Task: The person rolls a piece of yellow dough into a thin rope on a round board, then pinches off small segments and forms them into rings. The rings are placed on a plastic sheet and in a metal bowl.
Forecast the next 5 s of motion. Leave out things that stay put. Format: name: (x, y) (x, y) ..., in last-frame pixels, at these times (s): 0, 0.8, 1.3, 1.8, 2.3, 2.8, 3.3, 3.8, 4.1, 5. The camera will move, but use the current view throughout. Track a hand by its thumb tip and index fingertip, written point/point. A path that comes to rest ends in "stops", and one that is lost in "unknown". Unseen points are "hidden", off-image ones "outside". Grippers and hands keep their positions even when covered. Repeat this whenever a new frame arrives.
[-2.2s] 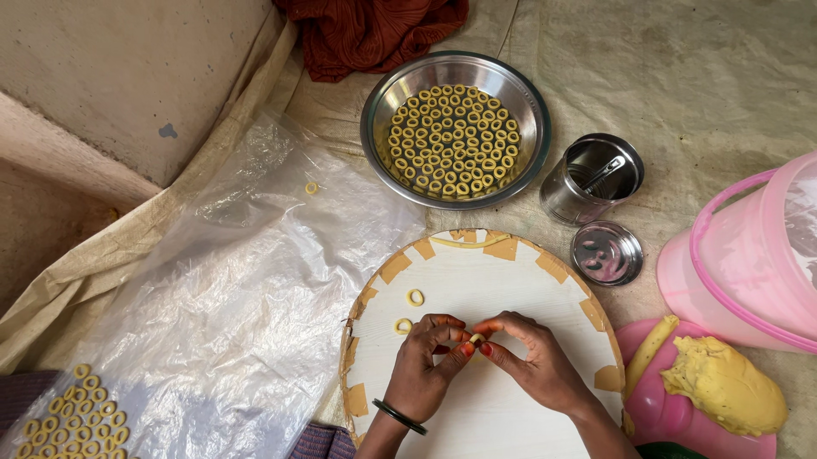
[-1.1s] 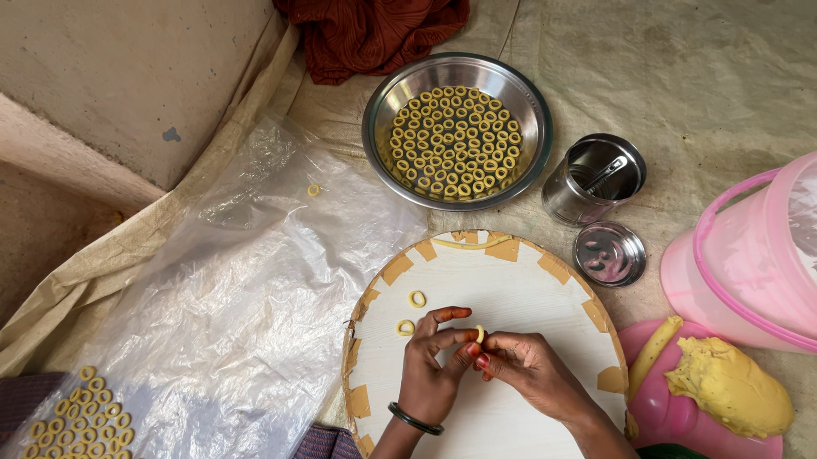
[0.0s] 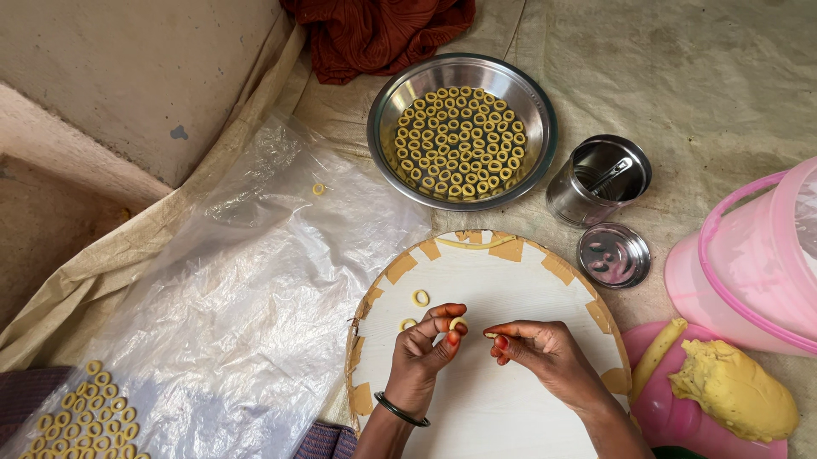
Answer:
yellow dough ring: (457, 325) (420, 300) (429, 274) (435, 273) (445, 277) stops
short yellow dough strip: (490, 335) (499, 324) (516, 302) (527, 315) (517, 350) (519, 357) (516, 353) (514, 350) (516, 349) (517, 334)
left hand: (461, 337)/(466, 335) (424, 313)/(424, 307) (422, 278)/(424, 276) (430, 276)/(427, 272) (508, 354)/(513, 341) (511, 361)/(505, 345) (516, 354)/(506, 345) (495, 348)/(493, 331) (506, 353)/(496, 346) (510, 339)/(515, 327)
right hand: (503, 343)/(488, 336) (509, 333)/(496, 326) (523, 308)/(508, 303) (528, 319)/(515, 293) (531, 364)/(519, 325) (534, 369)/(522, 336) (528, 366)/(517, 339) (524, 365)/(516, 350) (523, 361)/(514, 345) (530, 352)/(529, 329)

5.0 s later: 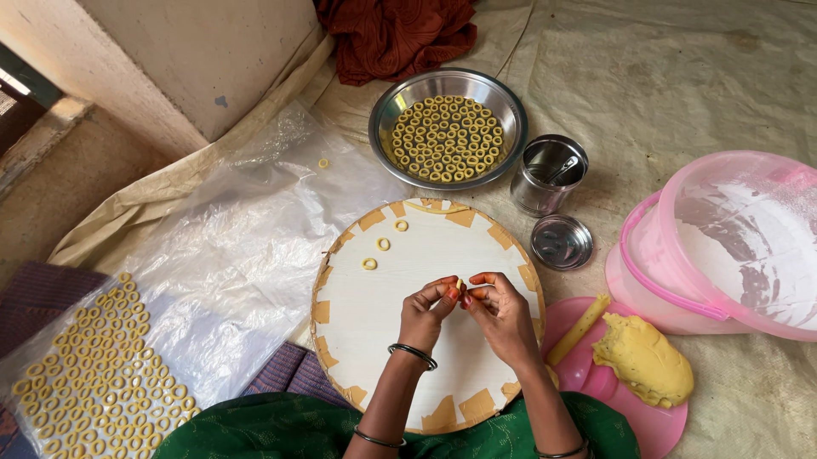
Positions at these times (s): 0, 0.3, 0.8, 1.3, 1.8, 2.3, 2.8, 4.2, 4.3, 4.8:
short yellow dough strip: (460, 287) (459, 289) (458, 297) (444, 283) (441, 281) (443, 278) (374, 263) stops
left hand: (455, 292)/(461, 284) (455, 297)/(460, 287) (455, 307)/(461, 300) (439, 292)/(449, 283) (436, 290)/(439, 292) (437, 283)/(445, 276) (384, 263)/(384, 259) (416, 327)/(402, 297) (431, 337)/(414, 307) (429, 348)/(412, 314)
right hand: (465, 299)/(469, 282) (469, 302)/(466, 283) (461, 306)/(465, 299) (474, 294)/(470, 291) (471, 296)/(467, 292) (472, 296)/(467, 293) (475, 293)/(471, 289) (507, 288)/(496, 293) (503, 303)/(495, 290) (498, 319)/(512, 293)

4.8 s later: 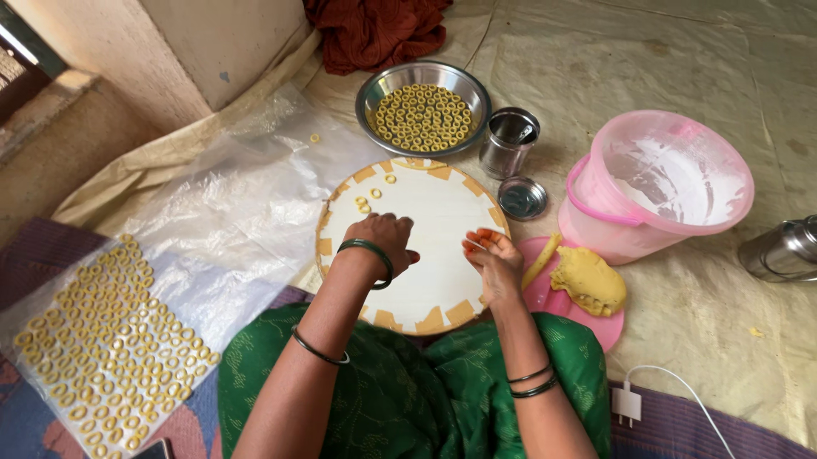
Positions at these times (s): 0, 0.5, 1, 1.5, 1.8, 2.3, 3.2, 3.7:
left hand: (418, 256)/(402, 234) (354, 191)/(344, 179) (350, 203)/(340, 192) (356, 214)/(349, 196) (363, 216)/(359, 197) (405, 236)/(408, 220) (404, 244)/(407, 229) (402, 245)/(405, 230)
right hand: (469, 251)/(480, 232) (466, 262)/(475, 241) (472, 265)/(478, 248) (519, 229)/(527, 215) (521, 231)/(530, 215) (508, 230)/(522, 213) (517, 224)/(530, 213) (516, 220)/(525, 208)

